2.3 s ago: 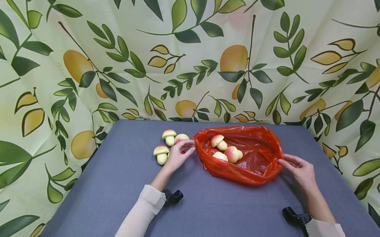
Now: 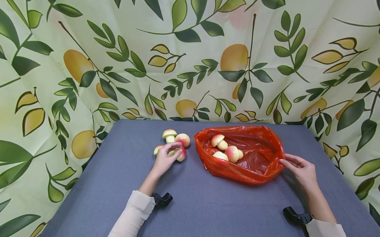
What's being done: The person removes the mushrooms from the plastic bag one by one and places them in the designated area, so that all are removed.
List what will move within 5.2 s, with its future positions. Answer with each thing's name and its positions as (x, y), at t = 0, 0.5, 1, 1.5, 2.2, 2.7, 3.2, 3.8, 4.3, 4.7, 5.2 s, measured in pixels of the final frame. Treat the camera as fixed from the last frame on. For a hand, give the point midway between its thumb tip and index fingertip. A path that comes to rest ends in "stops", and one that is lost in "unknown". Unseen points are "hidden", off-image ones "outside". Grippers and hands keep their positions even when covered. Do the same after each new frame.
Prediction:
red-capped toy mushroom: (179, 154) (179, 154) (179, 154) (179, 154) (182, 156) (183, 157) (184, 157) (185, 156) (186, 156) (188, 155) (190, 153)
left hand: (183, 149) (182, 148) (182, 149) (183, 151) (187, 155) (187, 157) (188, 158) (189, 157) (190, 156) (193, 155) (195, 153)

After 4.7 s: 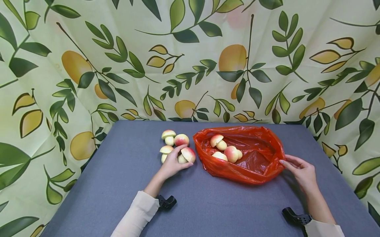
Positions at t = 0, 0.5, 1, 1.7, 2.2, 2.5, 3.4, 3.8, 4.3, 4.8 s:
red-capped toy mushroom: (187, 155) (189, 154) (194, 152) (198, 152) (205, 151) (209, 150) (220, 151) (228, 153) (231, 152) (235, 150)
left hand: (192, 156) (194, 154) (198, 152) (202, 152) (211, 151) (214, 150) (226, 151) (233, 153) (237, 151) (241, 151)

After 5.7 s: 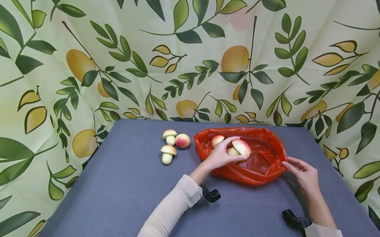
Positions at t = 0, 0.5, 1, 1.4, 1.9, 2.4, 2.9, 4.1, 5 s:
red-capped toy mushroom: (240, 149) (245, 150) (247, 152) (248, 167) stops
left hand: (245, 148) (250, 150) (253, 151) (253, 153) (247, 151) (241, 151) (232, 150) (214, 148) (206, 145)

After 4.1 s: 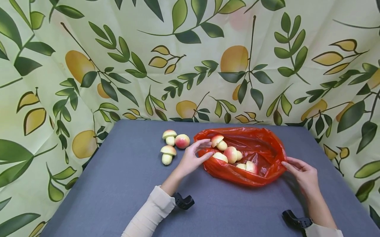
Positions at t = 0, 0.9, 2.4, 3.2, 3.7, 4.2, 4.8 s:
left hand: (214, 148) (206, 145) (190, 142) (182, 143) (178, 144) (175, 144) (171, 147)

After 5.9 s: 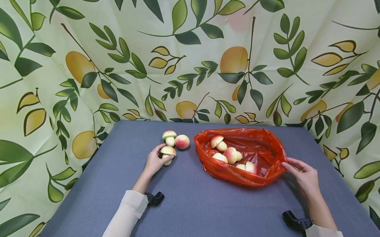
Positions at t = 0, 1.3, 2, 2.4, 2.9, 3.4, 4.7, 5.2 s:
peach-capped toy mushroom: (168, 154) (169, 153) (171, 152) (172, 152) (175, 151) (178, 150) (187, 146) (190, 145)
left hand: (170, 151) (170, 149) (172, 149) (174, 148) (177, 148) (180, 147) (190, 144) (193, 142)

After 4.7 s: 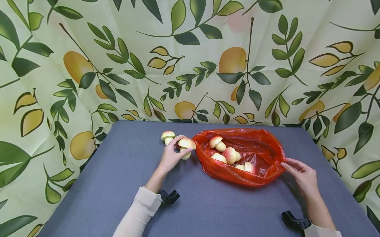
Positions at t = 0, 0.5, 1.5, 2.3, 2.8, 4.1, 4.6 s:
peach-capped toy mushroom: (186, 147) (189, 146) (199, 142) (207, 140) (211, 142) (210, 147) (210, 147)
left hand: (189, 144) (192, 142) (202, 139) (211, 136) (215, 139) (204, 138) (201, 137)

